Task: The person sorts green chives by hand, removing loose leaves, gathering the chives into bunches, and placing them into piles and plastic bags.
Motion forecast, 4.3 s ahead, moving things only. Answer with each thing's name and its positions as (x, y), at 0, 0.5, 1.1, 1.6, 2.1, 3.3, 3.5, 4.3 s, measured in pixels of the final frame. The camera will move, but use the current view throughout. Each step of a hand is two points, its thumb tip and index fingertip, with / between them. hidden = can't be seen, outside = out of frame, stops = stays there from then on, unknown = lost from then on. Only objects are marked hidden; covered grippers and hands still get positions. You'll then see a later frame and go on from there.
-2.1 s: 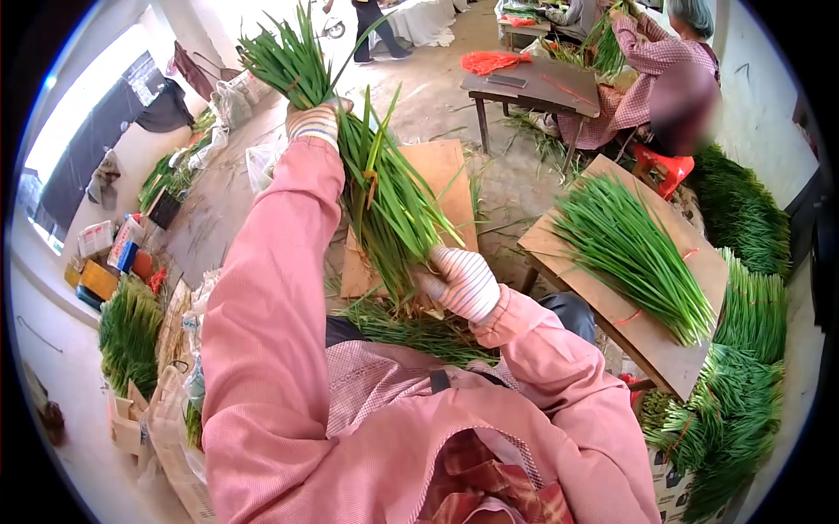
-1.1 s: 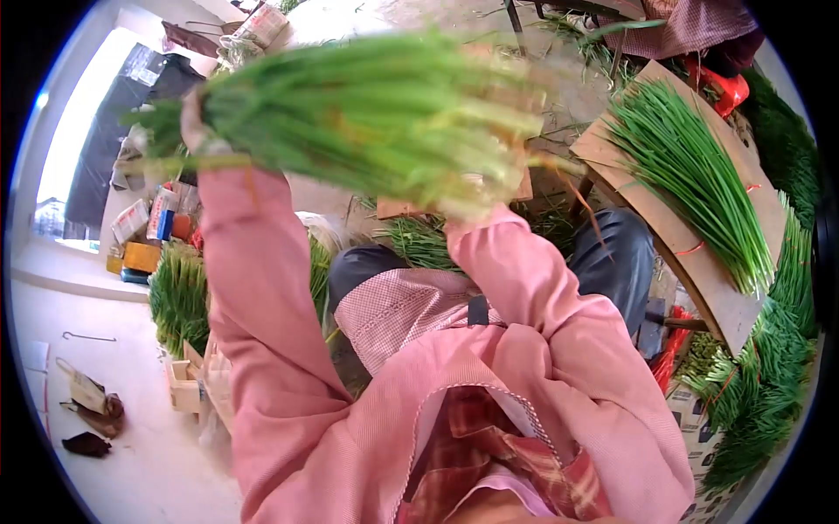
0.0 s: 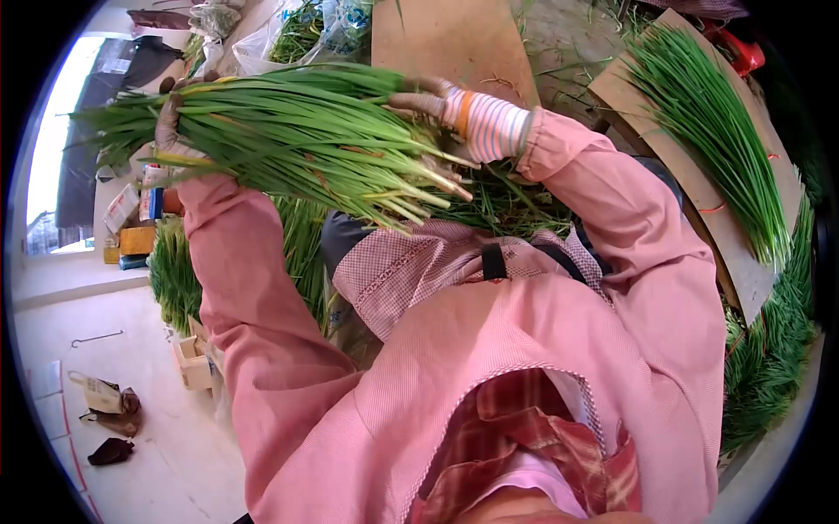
bunch of green chives: (295, 135) (249, 125) (238, 101) (257, 105) (218, 81) (446, 95) (432, 89) (383, 53)
left hand: (168, 104)/(182, 82) (138, 81)/(168, 59) (121, 76)/(137, 66) (105, 73)/(120, 60) (100, 106)/(115, 94) (362, 69)/(373, 68) (365, 67)/(374, 65) (322, 276)/(315, 269)
right hand: (440, 153)/(392, 101) (510, 234)/(511, 225) (434, 166)/(425, 116) (417, 128)/(414, 119) (445, 141)/(442, 111) (465, 99)/(446, 41) (472, 110)/(440, 56) (449, 86)/(433, 56)

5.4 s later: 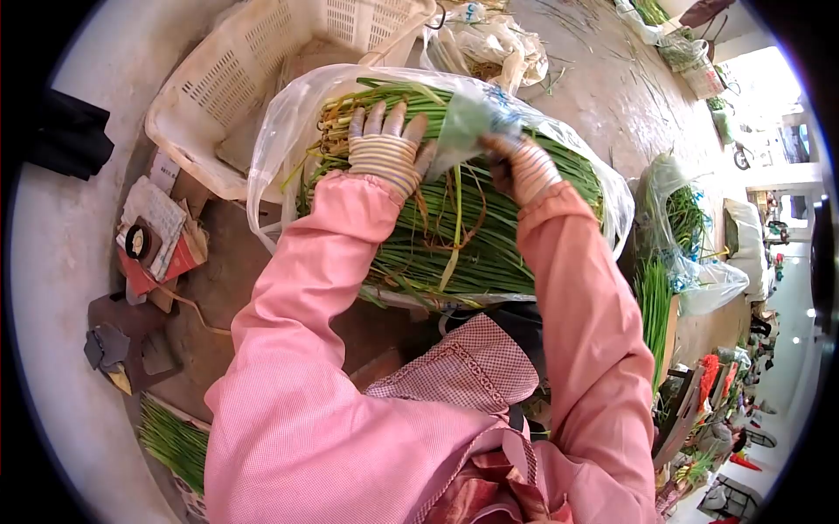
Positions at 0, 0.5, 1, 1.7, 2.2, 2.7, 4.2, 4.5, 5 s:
tied bunch of green chives: (439, 121) (450, 134) (452, 142) (481, 119) (503, 108) (468, 160) (516, 253) (500, 270) (589, 355)
clear plastic bag with blue print, holding chives: (446, 190) (437, 187) (421, 189) (423, 196) (430, 190) (435, 196) (443, 178) stops
left hand: (430, 145)/(422, 117) (425, 165)/(420, 145) (423, 191)/(421, 174) (407, 247)/(397, 232) (319, 142)/(316, 141) (325, 105)/(350, 107) (450, 451)/(488, 438) (400, 367)/(414, 315) (618, 462)/(622, 432)
right hand: (492, 128)/(491, 136) (462, 158)/(448, 89) (468, 189)/(453, 140) (495, 183)/(487, 148) (505, 178)/(502, 138) (495, 207)/(494, 155) (557, 375)/(522, 344) (543, 369)/(512, 341) (589, 493)/(611, 442)

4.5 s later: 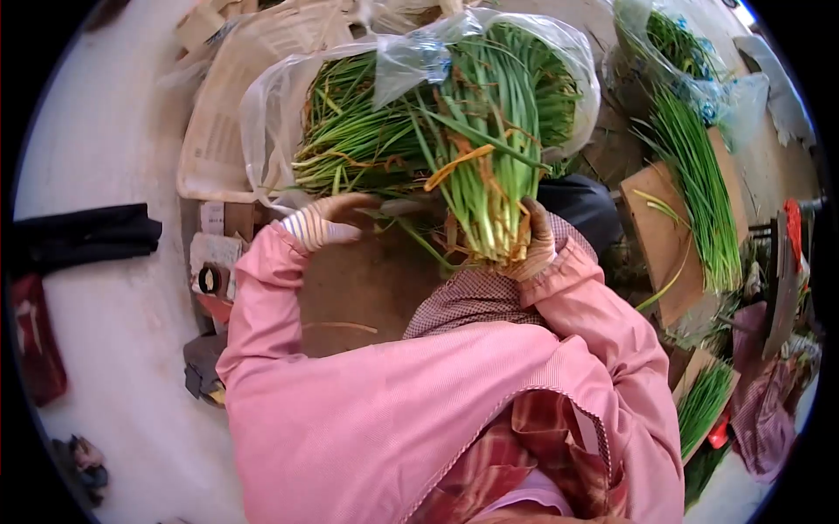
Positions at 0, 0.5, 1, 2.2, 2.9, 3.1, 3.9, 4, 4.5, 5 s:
tied bunch of green chives: (488, 151) (610, 191) (697, 183) (689, 200) (668, 174) stops
tied bunch of green chives: (374, 151) (374, 151) (374, 151) (374, 151) (374, 151) (431, 138) (459, 168) (447, 163) (469, 102) (447, 146)
clear plastic bag with blue print, holding chives: (413, 111) (413, 111) (413, 111) (413, 111) (413, 111) (424, 111) (435, 124) (431, 123) (421, 107) (421, 107)
left hand: (361, 229)/(381, 196) (643, 259)/(657, 237) (709, 270)/(704, 264) (709, 249)/(703, 242) (411, 195)/(402, 182) (371, 202)/(363, 196) (369, 214)/(369, 196) (373, 218)/(360, 197) (404, 201)/(368, 168) (354, 172)/(361, 122)
right hand: (528, 198)/(485, 185) (648, 343)/(650, 257) (720, 303)/(745, 258) (699, 276)/(726, 243) (420, 164)/(392, 123) (380, 169)/(339, 112) (416, 193)/(375, 148) (414, 183)/(380, 144) (440, 137)/(418, 88) (409, 153)/(363, 58)

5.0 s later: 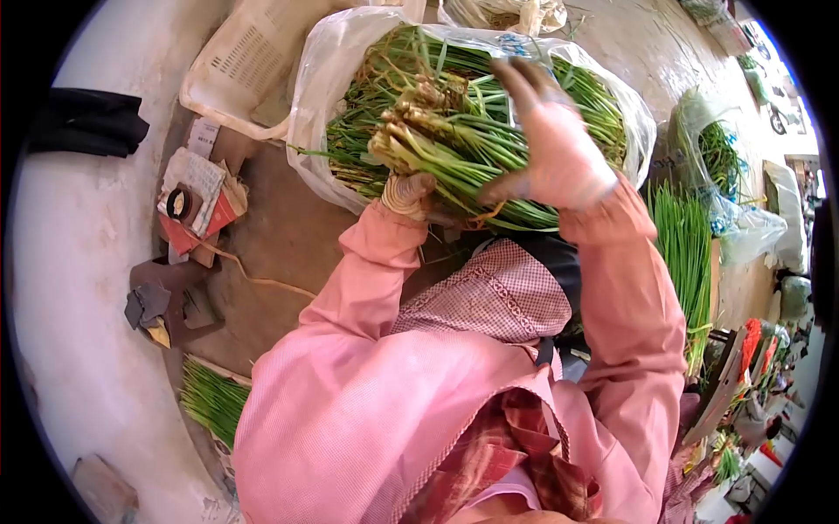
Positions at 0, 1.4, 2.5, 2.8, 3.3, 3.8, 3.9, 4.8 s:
tied bunch of green chives: (478, 157) (612, 186) (686, 264) (729, 295) (648, 286) (670, 288) (687, 276) (681, 270)
left hand: (430, 176)/(444, 116) (642, 191)/(638, 162) (554, 164)/(567, 142) (555, 166)/(576, 146) (652, 375)/(671, 384) (671, 350)/(695, 352) (677, 353)/(695, 351) (676, 348)/(702, 336)
right hand: (492, 182)/(503, 61) (627, 256)/(676, 166) (794, 370)/(806, 351) (764, 422)/(769, 413) (679, 388)/(680, 377) (694, 408)/(694, 407) (681, 378)/(707, 377) (661, 366)/(702, 344)

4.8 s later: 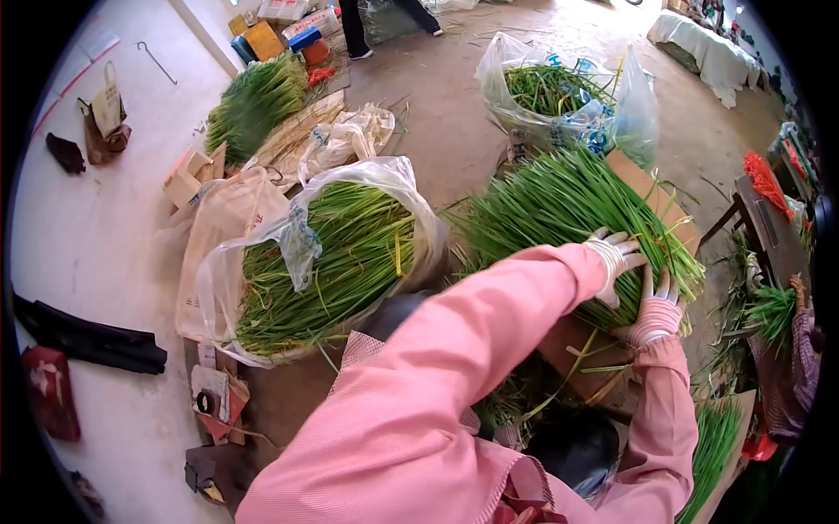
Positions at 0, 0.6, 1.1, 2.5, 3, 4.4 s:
tied bunch of green chives: (577, 223) (560, 256) stops
tied bunch of green chives: hidden hidden (297, 330) (281, 324) (289, 324) (241, 305)
clear plastic bag with blue print, holding chives: (328, 259) (328, 259) (326, 273) (335, 275) (325, 264) (325, 264)
left hand: (612, 304)/(641, 256) (278, 372)/(266, 333) (266, 380)/(268, 372) (271, 356)/(278, 341) (233, 349)/(218, 338) (265, 325)/(267, 289)
right hand: (615, 336)/(651, 263) (618, 276)/(639, 223) (318, 356)/(310, 327) (292, 335)/(281, 313) (302, 334)/(291, 317) (248, 308)/(244, 261)

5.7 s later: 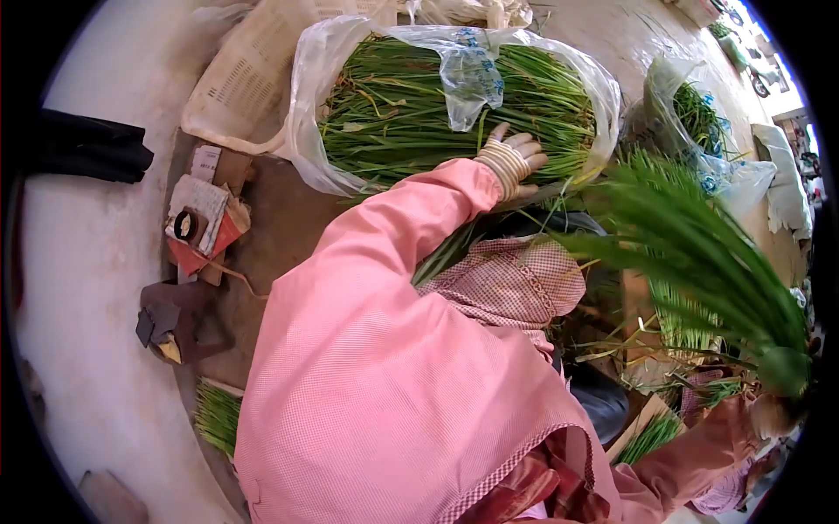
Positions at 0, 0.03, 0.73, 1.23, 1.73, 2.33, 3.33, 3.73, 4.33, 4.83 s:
tied bunch of green chives: (701, 255) (713, 253) (692, 246) (702, 252) (650, 289) (658, 276) (656, 259) (657, 268) (655, 279) (655, 279)
left hand: (530, 185)/(543, 155) (532, 182)/(542, 154) (342, 74)/(330, 66) (638, 310)/(645, 302) (659, 309)/(644, 301) (672, 307)/(661, 300) (654, 289)/(651, 284) (637, 299)/(630, 289) (654, 315)/(658, 303) (645, 317)/(658, 305)

